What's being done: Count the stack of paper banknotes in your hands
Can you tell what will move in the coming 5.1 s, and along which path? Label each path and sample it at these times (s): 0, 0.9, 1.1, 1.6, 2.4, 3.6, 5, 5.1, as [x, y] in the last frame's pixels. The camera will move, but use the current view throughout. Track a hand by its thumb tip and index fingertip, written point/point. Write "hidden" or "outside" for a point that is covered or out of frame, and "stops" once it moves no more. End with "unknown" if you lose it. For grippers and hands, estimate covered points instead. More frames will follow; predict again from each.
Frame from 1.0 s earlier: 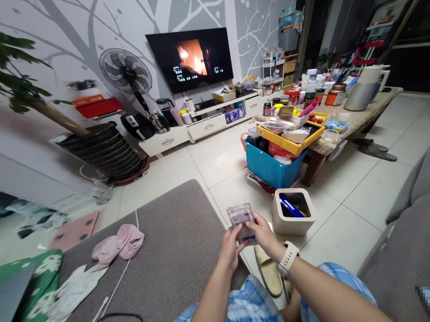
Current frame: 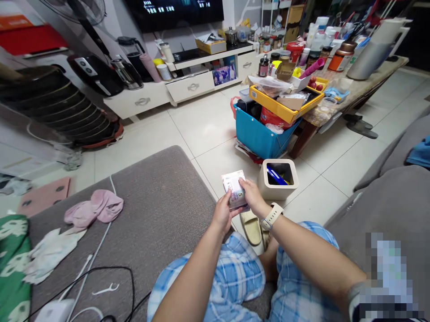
stack of paper banknotes: [234, 190] [224, 186] stops
left hand: [232, 189]/[237, 191] [221, 187]/[226, 185] [224, 187]/[228, 185] stops

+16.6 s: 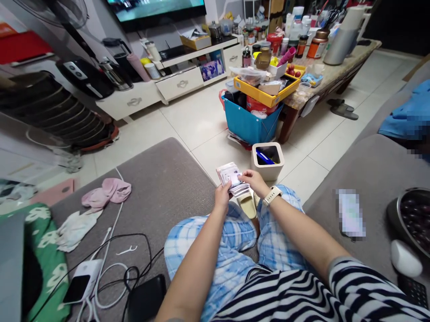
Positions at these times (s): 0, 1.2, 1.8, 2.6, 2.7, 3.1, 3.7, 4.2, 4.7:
left hand: [232, 181]/[231, 180] [223, 179]/[227, 180] [228, 181]/[228, 181] [223, 180]/[226, 180] [223, 180]/[226, 181] [225, 180]/[227, 181] [228, 181]/[228, 180] [223, 179]/[227, 180] [222, 179]/[226, 179]

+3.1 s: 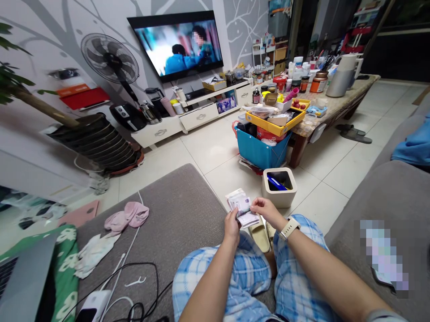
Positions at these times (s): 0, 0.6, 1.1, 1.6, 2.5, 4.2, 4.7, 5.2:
right hand: [249, 207]/[254, 208] [250, 206]/[254, 207] [250, 206]/[254, 206] [250, 207]/[251, 210] [249, 208]/[254, 206] [249, 203]/[252, 202] [249, 200]/[250, 203] [248, 207]/[254, 199]

